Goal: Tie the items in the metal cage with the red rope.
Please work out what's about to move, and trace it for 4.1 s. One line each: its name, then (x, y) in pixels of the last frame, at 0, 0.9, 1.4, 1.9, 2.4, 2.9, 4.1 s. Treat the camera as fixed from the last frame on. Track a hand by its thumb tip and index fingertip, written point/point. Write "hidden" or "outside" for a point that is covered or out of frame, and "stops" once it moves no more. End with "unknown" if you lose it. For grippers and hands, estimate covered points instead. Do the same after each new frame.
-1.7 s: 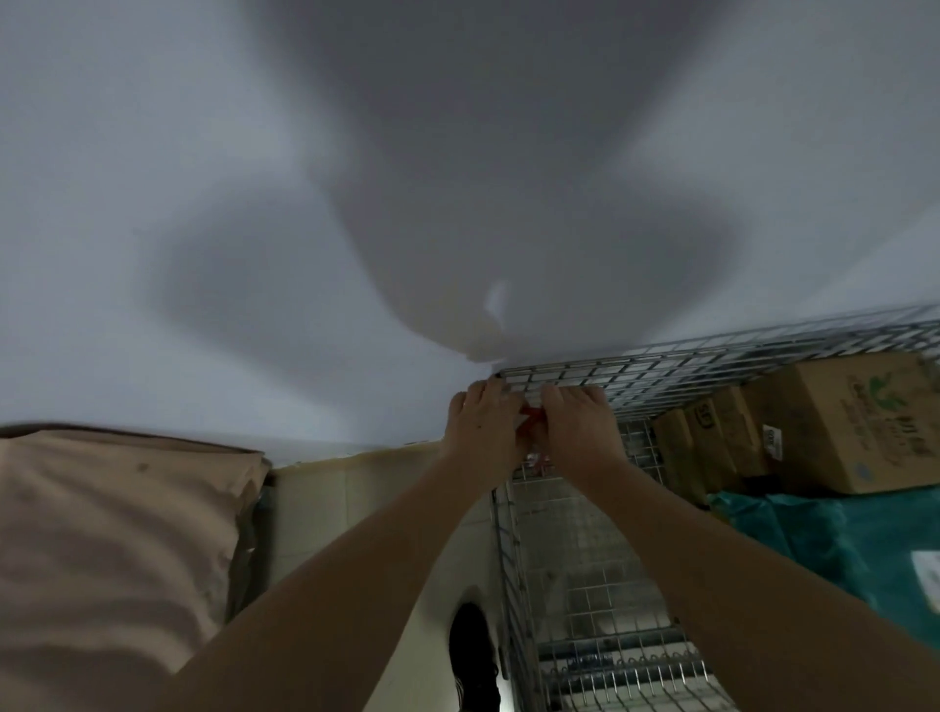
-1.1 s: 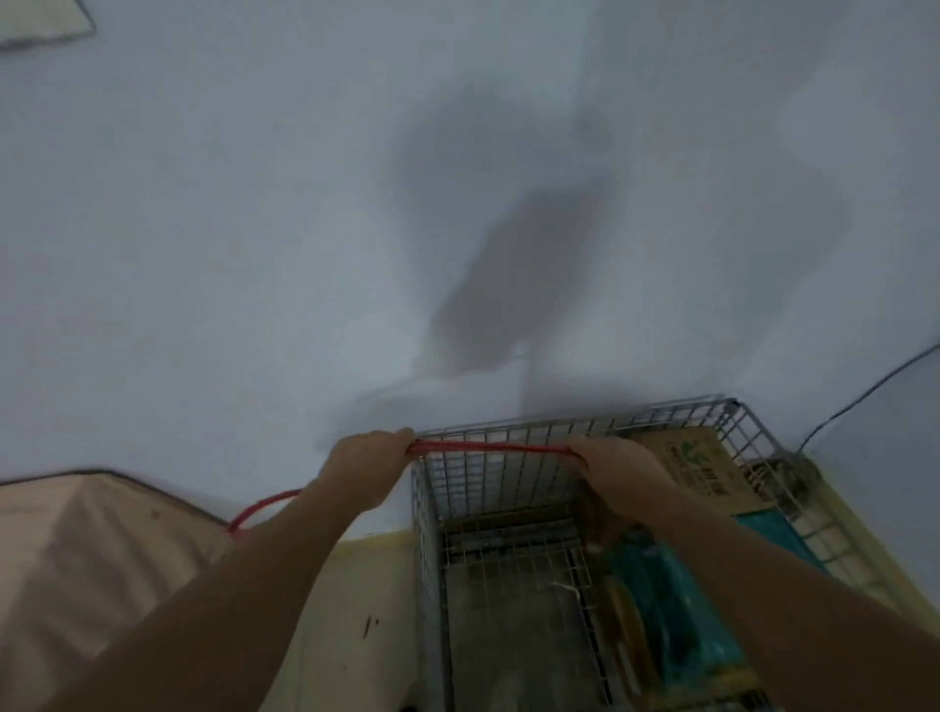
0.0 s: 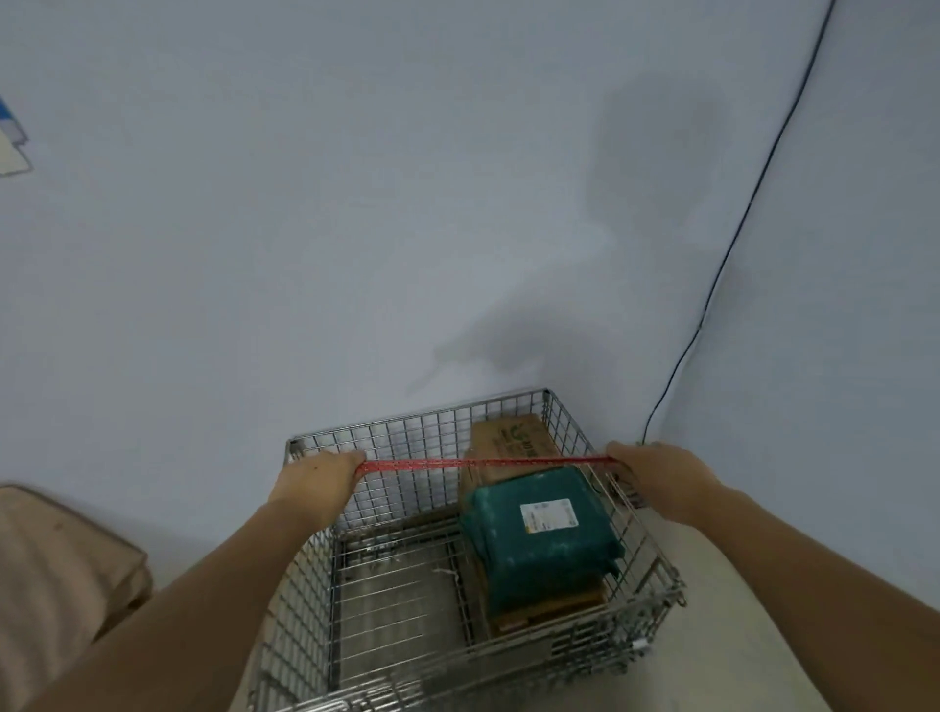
red rope: (455, 464) (478, 380) (489, 431) (499, 449) (491, 453) (457, 435) (463, 443)
left hand: (361, 459)/(350, 473) (455, 402)/(454, 427) (501, 431)/(508, 443) (512, 440)/(518, 447) (505, 439)/(510, 442) (506, 420)/(503, 425) (498, 421)/(497, 422)
right hand: (613, 464)/(614, 475) (598, 388)/(592, 392) (538, 429)/(537, 426) (525, 451)/(519, 448) (511, 421)/(510, 419) (501, 419)/(504, 416) (513, 417)/(511, 415)

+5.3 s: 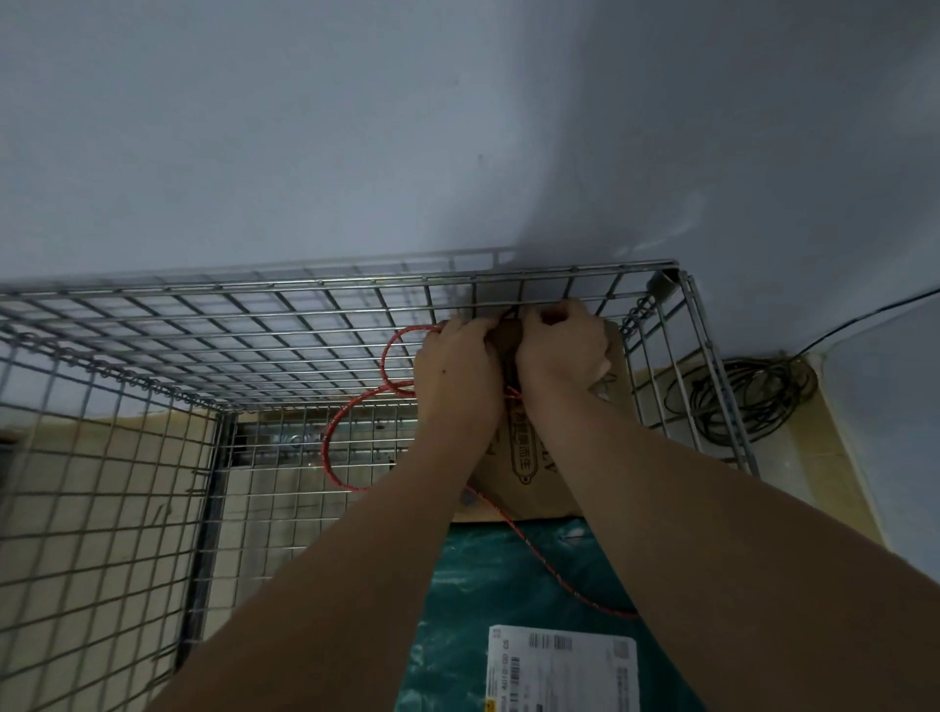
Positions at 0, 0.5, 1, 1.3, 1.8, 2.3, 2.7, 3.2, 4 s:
red rope: (385, 389) (396, 382) (393, 386) (393, 386) (391, 386) (511, 410) (515, 436) (497, 548) outside
left hand: (474, 342)/(492, 319) (495, 336)/(513, 321) (496, 326)/(518, 313) (485, 325)/(511, 303) (479, 332)/(486, 323) (446, 374)/(469, 352) (430, 483)/(423, 448) (427, 670)/(436, 707) outside
right hand: (536, 305)/(542, 315) (535, 305)/(537, 304) (544, 306)/(544, 321) (541, 306)/(542, 320) (538, 311)/(552, 315) (573, 375)/(560, 380) (626, 565)/(624, 582) outside outside

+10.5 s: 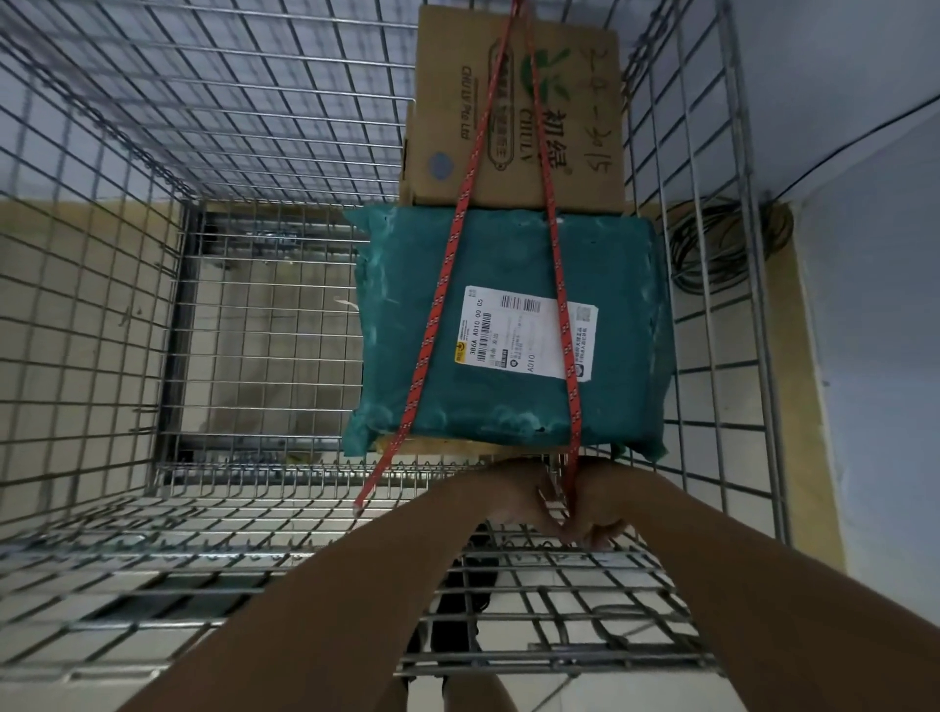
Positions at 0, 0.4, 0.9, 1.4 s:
left hand: (545, 513)/(540, 492) (547, 536)/(546, 514) (538, 542)/(546, 519) (531, 503)/(524, 502)
right hand: (566, 540)/(578, 527) (551, 555)/(566, 542) (553, 551)/(567, 531) (557, 551)/(580, 535)

